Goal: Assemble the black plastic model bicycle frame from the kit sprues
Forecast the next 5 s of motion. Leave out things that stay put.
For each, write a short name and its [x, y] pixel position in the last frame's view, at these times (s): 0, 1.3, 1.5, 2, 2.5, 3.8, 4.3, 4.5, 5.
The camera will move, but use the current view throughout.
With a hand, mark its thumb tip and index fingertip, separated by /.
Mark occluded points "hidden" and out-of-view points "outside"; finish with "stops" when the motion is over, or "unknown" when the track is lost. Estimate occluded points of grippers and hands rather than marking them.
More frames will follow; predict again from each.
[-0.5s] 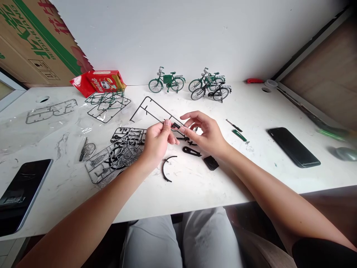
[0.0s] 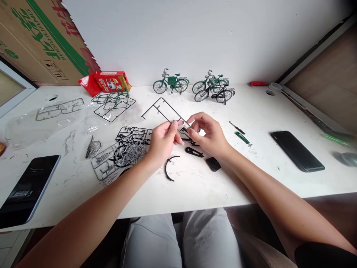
black rectangular sprue: [167, 113] [160, 115] [162, 116] [158, 118] [159, 114] [160, 109] [159, 110] [165, 110] [176, 107]
small black rod-shaped part: [184, 130] [179, 123] [184, 125] [189, 131] [182, 130] hidden hidden hidden hidden
left hand: [179, 118]/[184, 125] [172, 116]/[169, 115] [175, 116]/[178, 127] [166, 114]/[173, 124] [169, 113]/[175, 127] [169, 115]/[175, 119] [167, 112]/[174, 120] [171, 113]/[177, 120] [187, 123]/[192, 126]
right hand: [187, 130]/[188, 123] [186, 129]/[188, 114] [187, 128]/[182, 119] [187, 131]/[182, 130] [185, 132]/[185, 120] [192, 115]/[183, 128] [187, 125]/[183, 123] [186, 128]/[182, 126] [189, 126]/[181, 125]

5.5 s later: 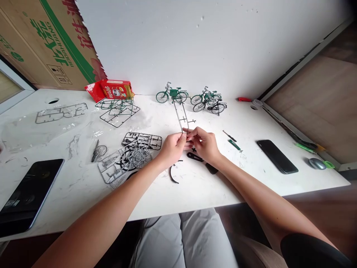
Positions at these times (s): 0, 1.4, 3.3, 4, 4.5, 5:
black rectangular sprue: [182, 118] [201, 126] hidden [82, 109] stops
small black rod-shaped part: hidden hidden [199, 119] [202, 120] [201, 120] [188, 133]
short black flanged part: [186, 145] [186, 145] [186, 145] [189, 144] [180, 136] [184, 143]
right hand: [190, 135]/[190, 139] [190, 133]/[189, 133] [203, 120]/[199, 125] [206, 118]/[200, 120] [202, 122]/[203, 121] [190, 132]/[190, 133]

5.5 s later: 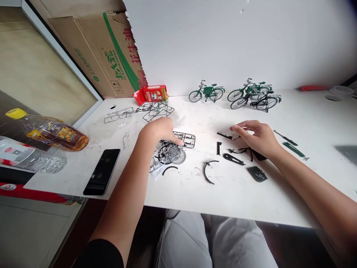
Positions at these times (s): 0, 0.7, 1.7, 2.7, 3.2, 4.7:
silver parts sprue: [158, 158] [175, 140] [216, 146] [219, 147] stops
left hand: [184, 147]/[174, 132] [197, 128]/[192, 127] [230, 135]/[222, 133] stops
right hand: [233, 127]/[231, 130] [235, 125]/[233, 131] [229, 132]/[227, 132] [231, 134]/[234, 131] [231, 134]/[230, 123] [234, 130]/[228, 127]

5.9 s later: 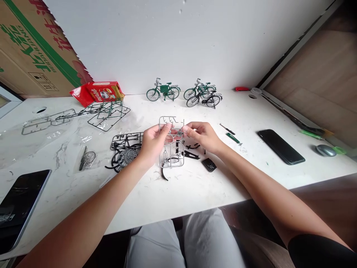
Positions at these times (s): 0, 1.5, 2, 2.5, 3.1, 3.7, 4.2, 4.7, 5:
right hand: [183, 126]/[183, 136] [179, 135]/[176, 132] [179, 135]/[178, 135] [179, 137]/[180, 136] [180, 133]/[181, 132] [178, 131]/[179, 136] [178, 134]/[176, 134] [177, 133]/[175, 136] [177, 136]/[176, 136]

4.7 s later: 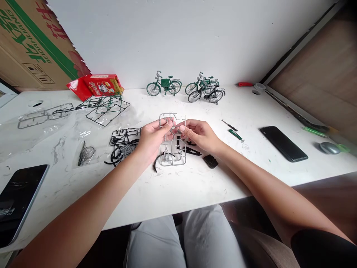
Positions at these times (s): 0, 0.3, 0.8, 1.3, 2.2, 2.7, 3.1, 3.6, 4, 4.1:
left hand: [177, 121]/[175, 123] [176, 120]/[174, 122] [177, 119]/[173, 123] [179, 123]/[174, 122] [181, 125]/[178, 125] [177, 122]/[174, 123] [182, 129]/[178, 128] stops
right hand: [179, 128]/[177, 131] [179, 132]/[177, 132] [181, 128]/[180, 117] [183, 126]/[183, 129] [178, 132]/[184, 129] [181, 132]/[182, 131] [181, 129]/[182, 124] [180, 129]/[184, 133] stops

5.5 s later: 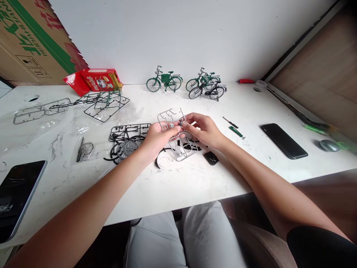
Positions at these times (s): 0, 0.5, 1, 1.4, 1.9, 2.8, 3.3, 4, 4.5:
right hand: [182, 123]/[182, 125] [182, 124]/[182, 127] [183, 124]/[180, 126] [182, 125]/[181, 127] [182, 125]/[181, 127] [182, 127]/[177, 126] [182, 126]/[183, 130] [182, 126]/[185, 133] [180, 127]/[185, 134]

